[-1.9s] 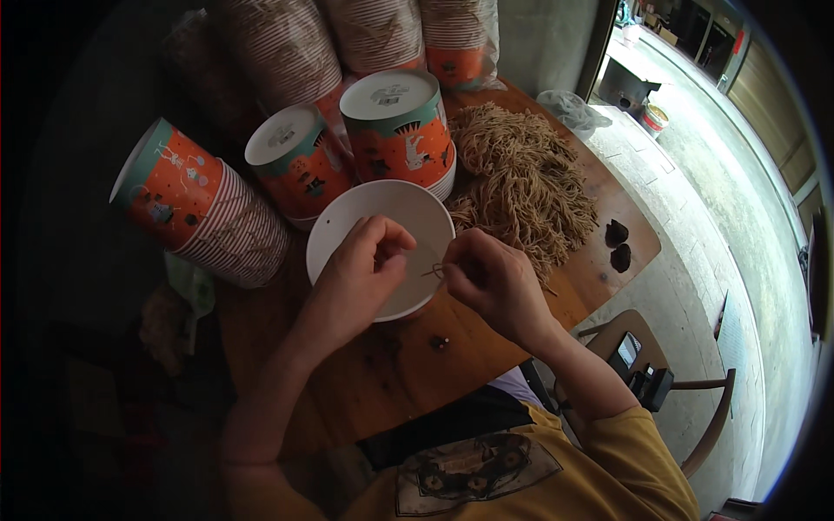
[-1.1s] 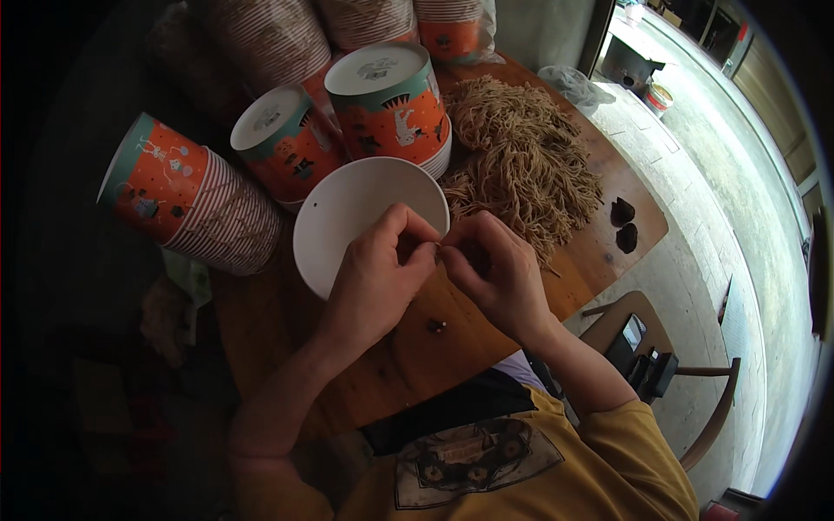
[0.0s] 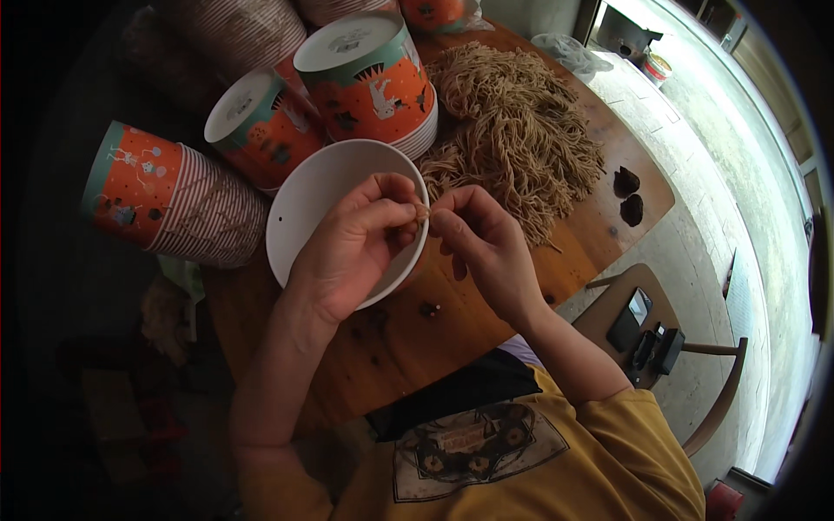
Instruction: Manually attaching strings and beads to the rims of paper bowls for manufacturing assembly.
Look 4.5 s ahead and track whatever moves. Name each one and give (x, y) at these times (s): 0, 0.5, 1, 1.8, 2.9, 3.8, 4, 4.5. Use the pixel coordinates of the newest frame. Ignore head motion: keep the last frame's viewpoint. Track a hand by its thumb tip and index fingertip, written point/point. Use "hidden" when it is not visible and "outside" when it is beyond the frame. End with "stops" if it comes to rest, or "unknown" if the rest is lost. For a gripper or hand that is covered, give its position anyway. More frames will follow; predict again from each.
piece of tan twine: (425, 214) (433, 214) (427, 206) (421, 211) (425, 232) (416, 246) (398, 256) (406, 245)
left hand: (407, 210)/(406, 193) (415, 207)/(413, 189) (416, 201)/(414, 191) (405, 220)/(410, 210) (387, 226)/(397, 232) (387, 299)/(370, 297) (390, 293)/(372, 275) (397, 272)/(392, 258)
right hand: (439, 212)/(437, 219) (442, 221)/(450, 197) (439, 223)/(439, 209) (432, 216)/(433, 209) (435, 236)/(427, 209) (422, 203)/(411, 199) (386, 230)/(378, 226) (379, 203)/(367, 200)

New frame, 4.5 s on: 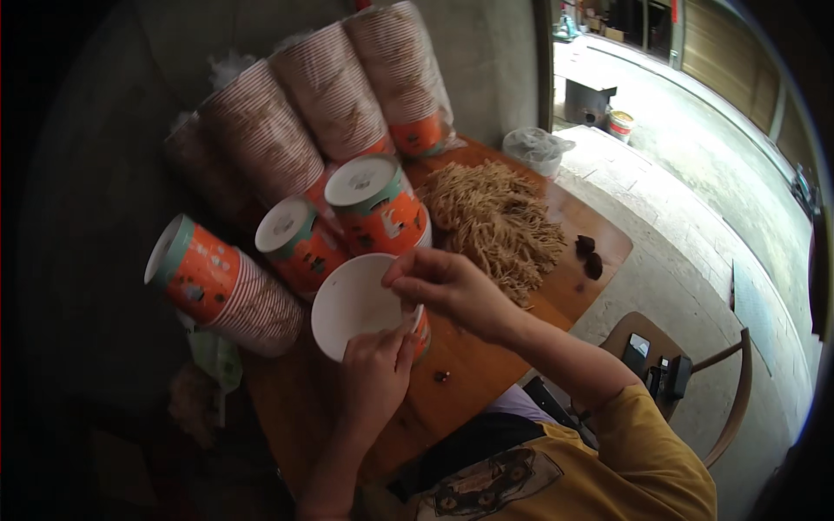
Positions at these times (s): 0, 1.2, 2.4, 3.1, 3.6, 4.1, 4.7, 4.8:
orange paper bowl with white interior: (370, 310) (334, 323) (330, 334) (330, 334) (330, 334) (345, 346) (345, 361) (343, 361)
piece of tan twine: (414, 314) (376, 293) (352, 320) (345, 319) (356, 315) (350, 330) (351, 308) (352, 315)
left hand: (411, 341)/(407, 333) (290, 348)/(293, 350) (382, 417)/(382, 412) (402, 490)/(405, 488) (347, 379)/(342, 362) (316, 370)/(322, 331) (337, 379)/(339, 341) (341, 377)/(341, 337)
right hand: (395, 289)/(388, 288) (494, 229)/(470, 224) (455, 276)/(445, 289) (414, 309)/(408, 312) (424, 317)/(417, 329) (387, 343)/(382, 320) (372, 347)/(380, 339) (369, 351)/(376, 342)

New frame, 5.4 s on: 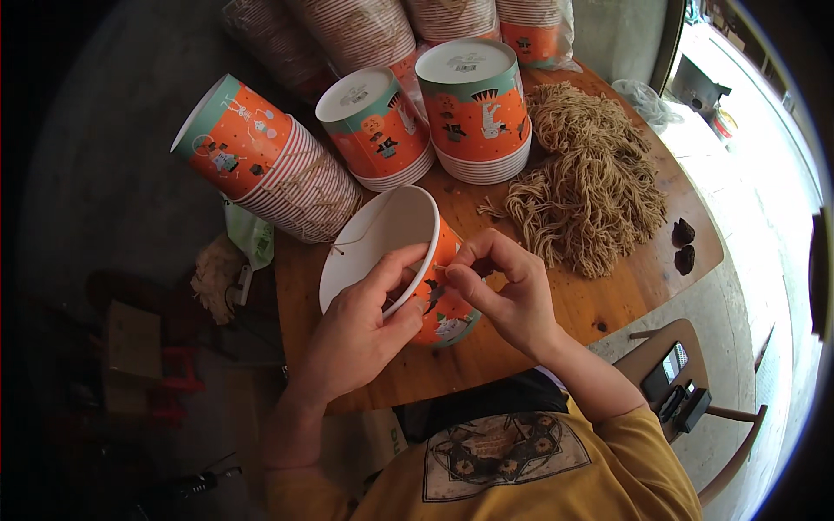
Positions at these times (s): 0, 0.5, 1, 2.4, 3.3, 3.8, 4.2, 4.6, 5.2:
orange paper bowl with white interior: (394, 267) (403, 263) (400, 285) (405, 274) (409, 259) (423, 261) (422, 263) (425, 263) (424, 256)
piece of tan twine: (384, 207) (389, 209) (381, 220) (399, 239) (444, 228) (473, 236) (479, 232) (487, 234) (490, 213)
left hand: (418, 301)/(428, 247) (437, 280)/(450, 257) (455, 275)/(453, 277) (462, 245)/(469, 241) (462, 231)/(470, 230) (481, 243)/(490, 235) (480, 230)/(484, 220) (488, 235)/(494, 233) (486, 225)/(489, 224)
right hand: (449, 272)/(459, 266) (465, 274)/(475, 271) (483, 276)/(485, 270) (474, 261)/(489, 249) (439, 223)/(426, 216) (458, 229)/(449, 217) (465, 222)/(457, 210) (449, 213)/(443, 207) (521, 219)/(517, 219)

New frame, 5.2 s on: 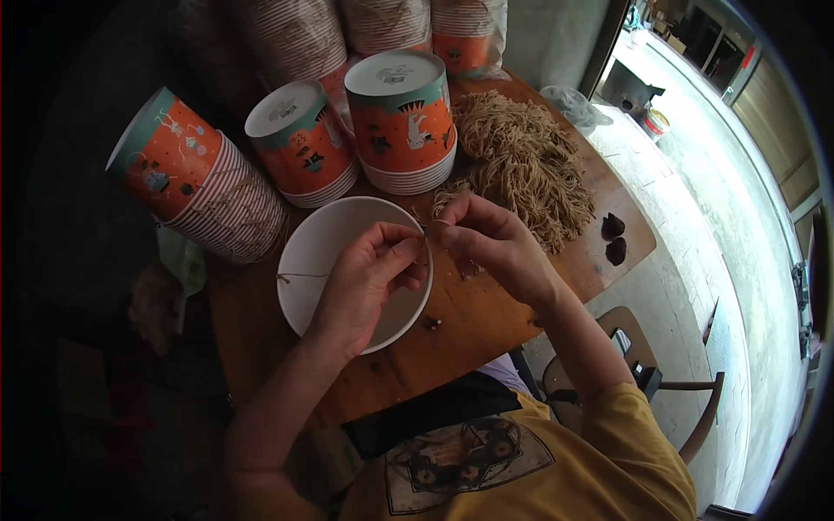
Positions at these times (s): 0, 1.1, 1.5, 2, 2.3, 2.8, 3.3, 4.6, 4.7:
orange paper bowl with white interior: (356, 275) (369, 273) (371, 271) (369, 273) (370, 273) (362, 274) (344, 270) (340, 267) (339, 264)
piece of tan twine: (418, 228) (421, 239) (431, 246) (419, 248) (412, 233) (419, 250) (324, 254) stops
left hand: (415, 240)/(418, 239) (430, 240)/(437, 242) (432, 239)/(438, 237) (430, 253)/(429, 239) (435, 258)/(428, 231) (419, 269)/(420, 231) (407, 270)/(402, 234) (396, 272)/(393, 259) (396, 270)/(395, 259)
right hand: (450, 231)/(446, 232) (455, 235)/(447, 229) (448, 271)/(459, 265) (455, 275)/(452, 260) (446, 245)/(413, 232) (446, 261)/(464, 257) (428, 261)/(428, 246) (418, 270)/(423, 259) (417, 270)/(423, 258)

